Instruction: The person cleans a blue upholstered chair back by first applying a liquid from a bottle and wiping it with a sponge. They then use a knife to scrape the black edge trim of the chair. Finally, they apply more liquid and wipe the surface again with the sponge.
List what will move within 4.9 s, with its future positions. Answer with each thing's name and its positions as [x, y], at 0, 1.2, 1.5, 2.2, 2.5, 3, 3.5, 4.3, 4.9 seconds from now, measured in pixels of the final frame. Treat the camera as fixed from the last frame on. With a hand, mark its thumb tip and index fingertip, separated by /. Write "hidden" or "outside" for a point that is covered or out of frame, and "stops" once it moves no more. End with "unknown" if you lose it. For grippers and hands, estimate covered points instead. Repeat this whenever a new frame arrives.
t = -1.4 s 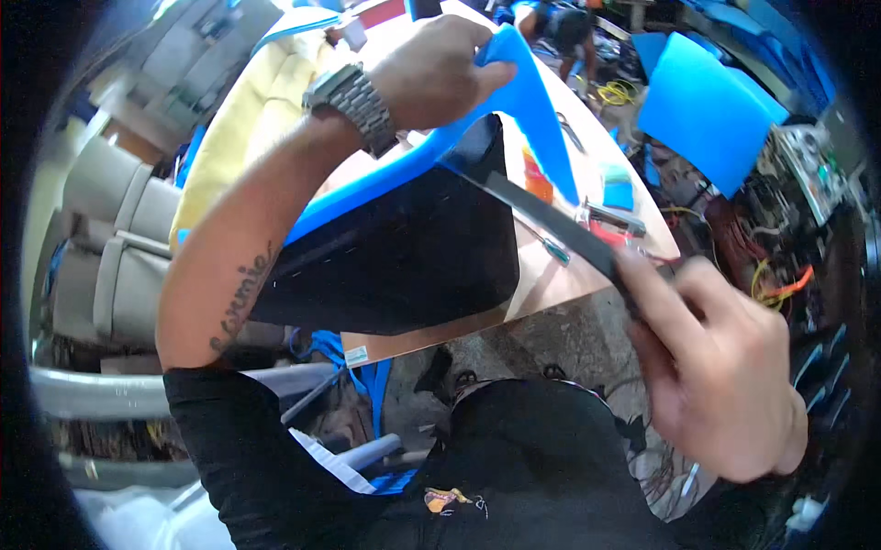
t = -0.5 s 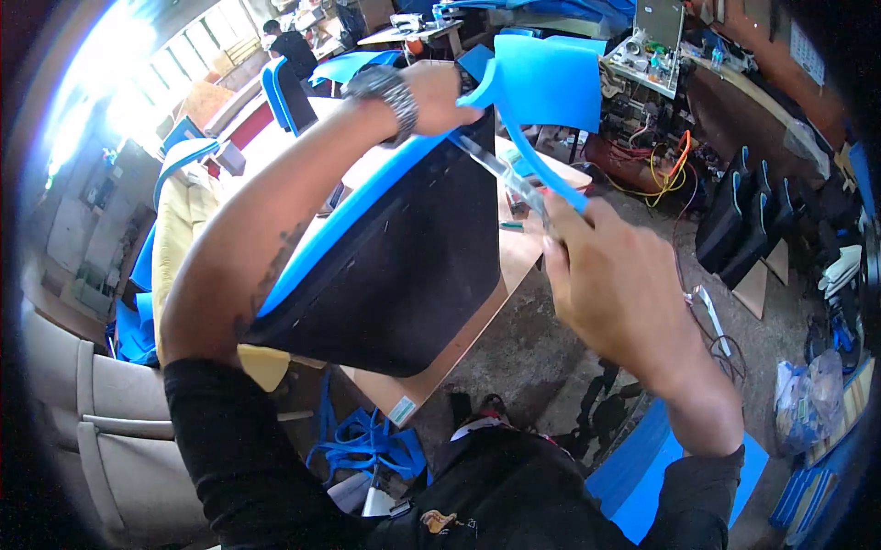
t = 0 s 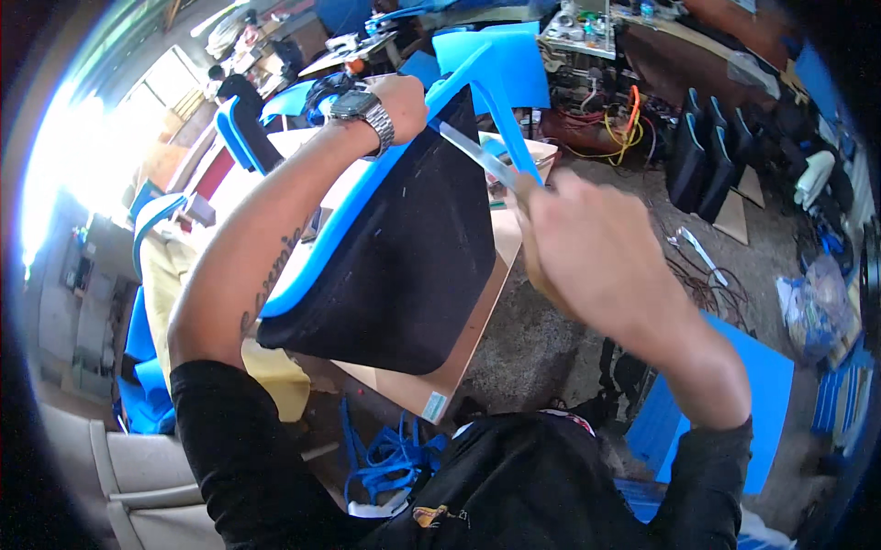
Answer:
long knife: [496, 166] [361, 351] [368, 362] [278, 390] [251, 397] [222, 411] [220, 379] [266, 346] [320, 366]
blue foam offcut strip: [475, 69] [463, 46] [404, 170] [406, 219] [395, 228] [296, 288] [280, 292] [280, 278] [278, 275]
left hand: [426, 110]/[395, 112] [439, 57]/[409, 66] [373, 212]/[335, 206] [367, 218]/[356, 203] [365, 224]/[362, 202] [276, 299]/[279, 268] [271, 302]/[279, 271] [265, 294]/[276, 263] [266, 295]/[278, 265]
right hand: [534, 210]/[539, 210] [397, 440]/[403, 389] [406, 433]/[420, 394] [318, 414]/[327, 400] [275, 445]/[286, 435] [238, 454]/[247, 448] [238, 431]/[242, 424] [257, 348]/[268, 349] [304, 378]/[310, 376]

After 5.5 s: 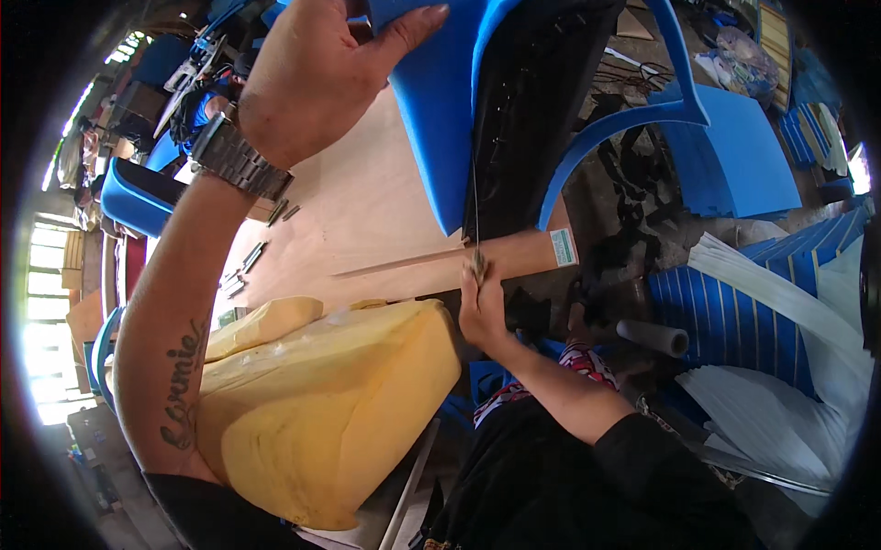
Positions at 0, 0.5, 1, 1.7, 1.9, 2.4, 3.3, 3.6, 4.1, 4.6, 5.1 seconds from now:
long knife: [476, 234] [477, 239] [475, 254] [473, 258] [474, 280] [473, 287] [477, 292] [478, 291] [490, 333] [571, 267] [631, 212]
blue foam offcut strip: [440, 62] [443, 109] [444, 139] [447, 147] [442, 146] [434, 147] [450, 106] [459, 93] [305, 67] hidden [694, 357]
left hand: [432, 16]/[414, 15] [457, 16]/[442, 13] [502, 23]/[462, 21] [459, 7]/[441, 14] [441, 15]/[426, 22] [427, 23]/[417, 30] [432, 17]/[427, 22] [465, 9]/[460, 15] outside unknown
right hand: [467, 270]/[474, 259] [467, 265]/[478, 251] [468, 270]/[474, 262] [468, 276]/[477, 270] [471, 300]/[478, 296] [469, 305]/[476, 302] [478, 318]/[483, 319] [479, 318]/[486, 319] [501, 356]/[507, 342] [649, 230]/[655, 225] [661, 161]/[660, 165]

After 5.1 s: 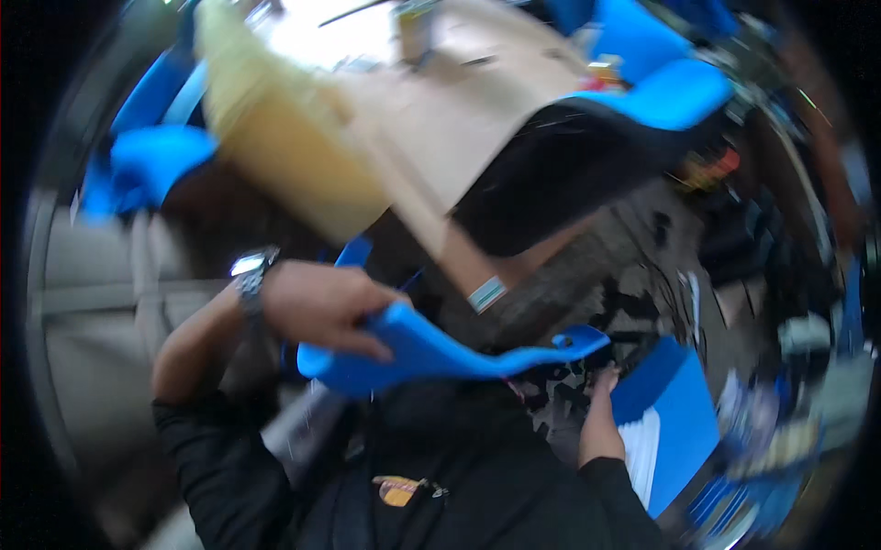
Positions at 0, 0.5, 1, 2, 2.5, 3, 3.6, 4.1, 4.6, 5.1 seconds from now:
long knife: [543, 354] [599, 376] [621, 282] [628, 124] stops
blue foam offcut strip: [420, 351] [288, 398] [314, 304] hidden hidden hidden hidden hidden hidden hidden
blue and black chair shell: [578, 165] [578, 165] [578, 165] [579, 152] [671, 147] [680, 237] [527, 169] [502, 154] [500, 143] [500, 143]
bottle of amber liquid: [603, 76] [603, 76] [603, 76] [603, 76] [603, 76] [603, 76] [603, 76] [603, 76] [601, 82] [652, 101]
left hand: [380, 361]/[395, 335] [205, 415]/[199, 413] [357, 291]/[337, 288] [626, 201]/[615, 136] [707, 205]/[701, 194] [715, 334]/[716, 323] [593, 284]/[592, 267] [581, 263]/[561, 252] [588, 211]/[570, 211] [655, 144]/[631, 123]
right hand: [602, 361]/[599, 362] [622, 352]/[616, 357] [680, 316]/[684, 319] [634, 144]/[637, 137] [665, 119]/[657, 111] [647, 239]/[630, 240] [640, 227]/[608, 243] [633, 187]/[626, 190] [570, 107]/[573, 89] [653, 121]/[638, 99]

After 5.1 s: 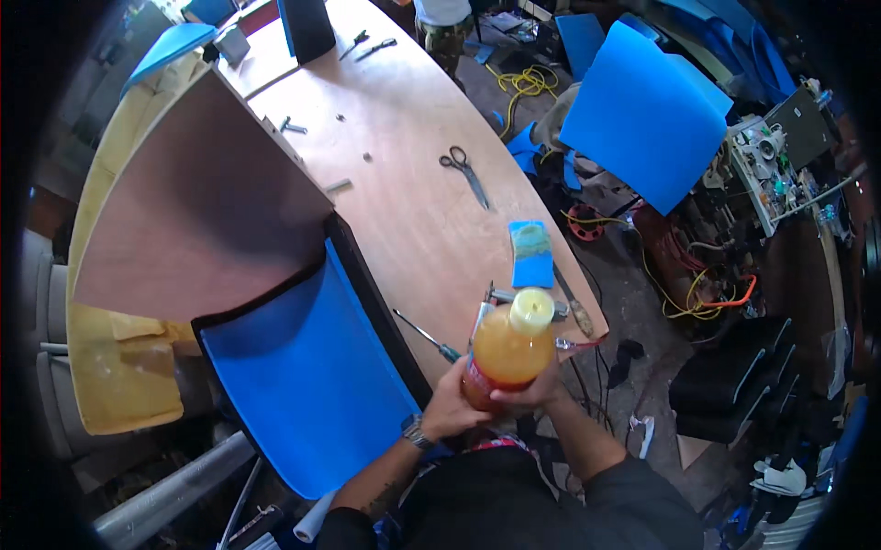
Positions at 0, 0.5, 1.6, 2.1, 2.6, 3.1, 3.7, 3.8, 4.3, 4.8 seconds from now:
bottle of amber liquid: [507, 355] [410, 265] [428, 264] [428, 264] [428, 264] [428, 264] [428, 264] [422, 253] [382, 328] outside
stained blue sponge pad: [531, 254] [512, 250] [378, 447] outside [451, 540] [506, 388] [606, 274] [616, 287] [604, 269] [366, 485]
left hand: [501, 414]/[489, 353] [428, 277]/[402, 271] [409, 465]/[403, 454] [397, 546]/[404, 509] outside/[468, 517] [514, 396]/[514, 383] [407, 308]/[457, 264] [400, 291]/[431, 239] [406, 325]/[378, 292] outside
right hand: [485, 397]/[503, 322] [513, 265]/[535, 254] [514, 427]/[524, 398] [474, 523]/[458, 520] [475, 517]/[478, 512] [546, 396]/[521, 368] [611, 274]/[599, 268] [623, 283]/[615, 275] [614, 265]/[598, 254] [375, 474]/[351, 461]

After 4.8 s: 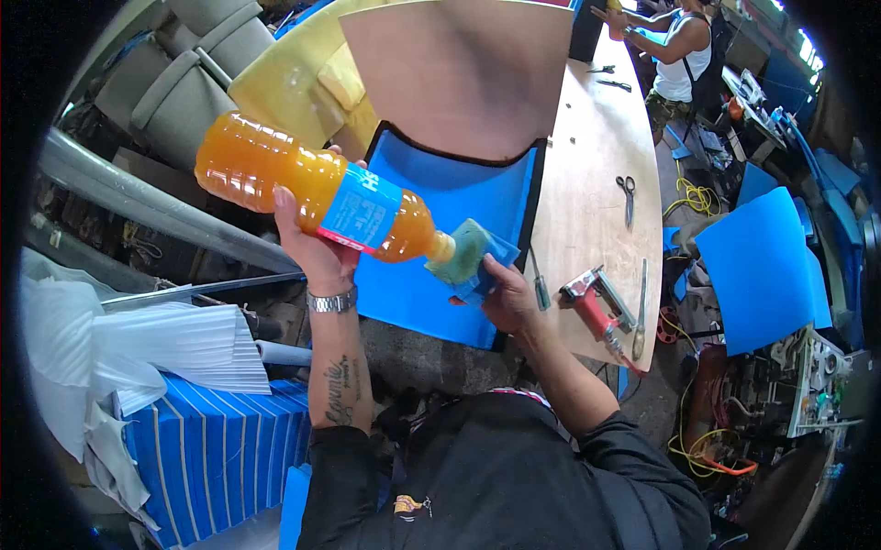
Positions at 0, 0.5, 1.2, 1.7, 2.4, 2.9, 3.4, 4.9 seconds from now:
bottle of amber liquid: [319, 192] [290, 202] [380, 180] [381, 226] [378, 224] [375, 217] [316, 180] [347, 261]
stained blue sponge pad: [474, 257] [407, 275] [491, 230] [537, 171] [533, 162] [521, 253] [432, 271] [490, 329]
left hand: [273, 190]/[310, 150] [246, 191]/[284, 167] [351, 172]/[362, 165] [338, 231]/[359, 223] [331, 227]/[356, 218] [330, 219]/[361, 208] [292, 172]/[328, 162] [307, 245]/[334, 235]
right hand: [489, 255]/[469, 245] [425, 269]/[407, 258] [501, 232]/[493, 218] [539, 200]/[528, 190] [544, 180]/[531, 163] [523, 268]/[510, 251] [434, 271]/[440, 256] [489, 338]/[486, 334]

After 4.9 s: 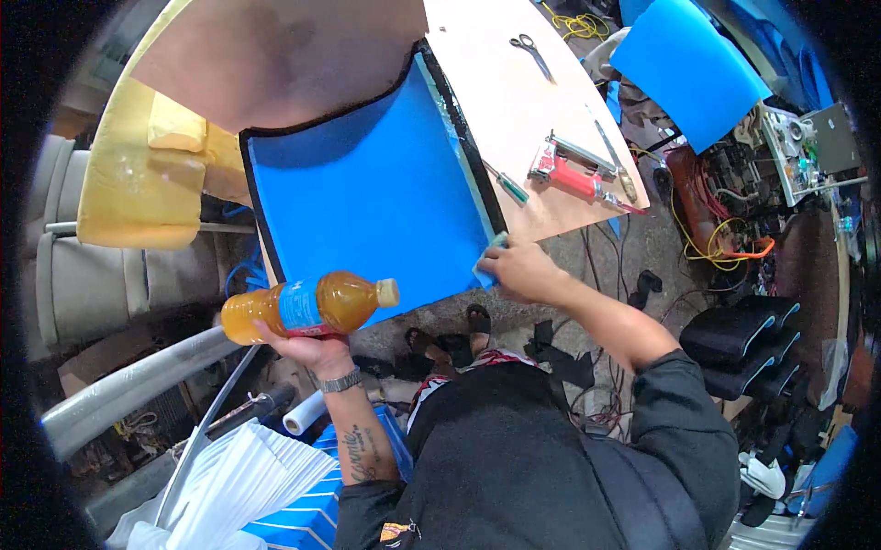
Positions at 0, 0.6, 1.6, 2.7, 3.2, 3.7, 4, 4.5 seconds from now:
bottle of amber liquid: [307, 308] [308, 314] [297, 276] [373, 260] [341, 243] [311, 235] [312, 232] [323, 238]
stained blue sponge pad: [490, 261] [495, 268] [512, 294] [418, 344] [511, 315] [504, 288] [460, 302] [484, 297]
left hand: [255, 324]/[271, 290] [255, 325]/[277, 292] [242, 270]/[280, 242] [333, 226]/[376, 193] [302, 216]/[337, 210] [274, 210]/[310, 201] [277, 207]/[311, 201] [295, 215]/[330, 209]
right hand: [497, 270]/[490, 268] [515, 278]/[491, 263] [519, 314]/[508, 286] [428, 357]/[431, 326] [500, 322]/[523, 308] [492, 296]/[514, 281] [453, 309]/[465, 293] [470, 306]/[493, 295]

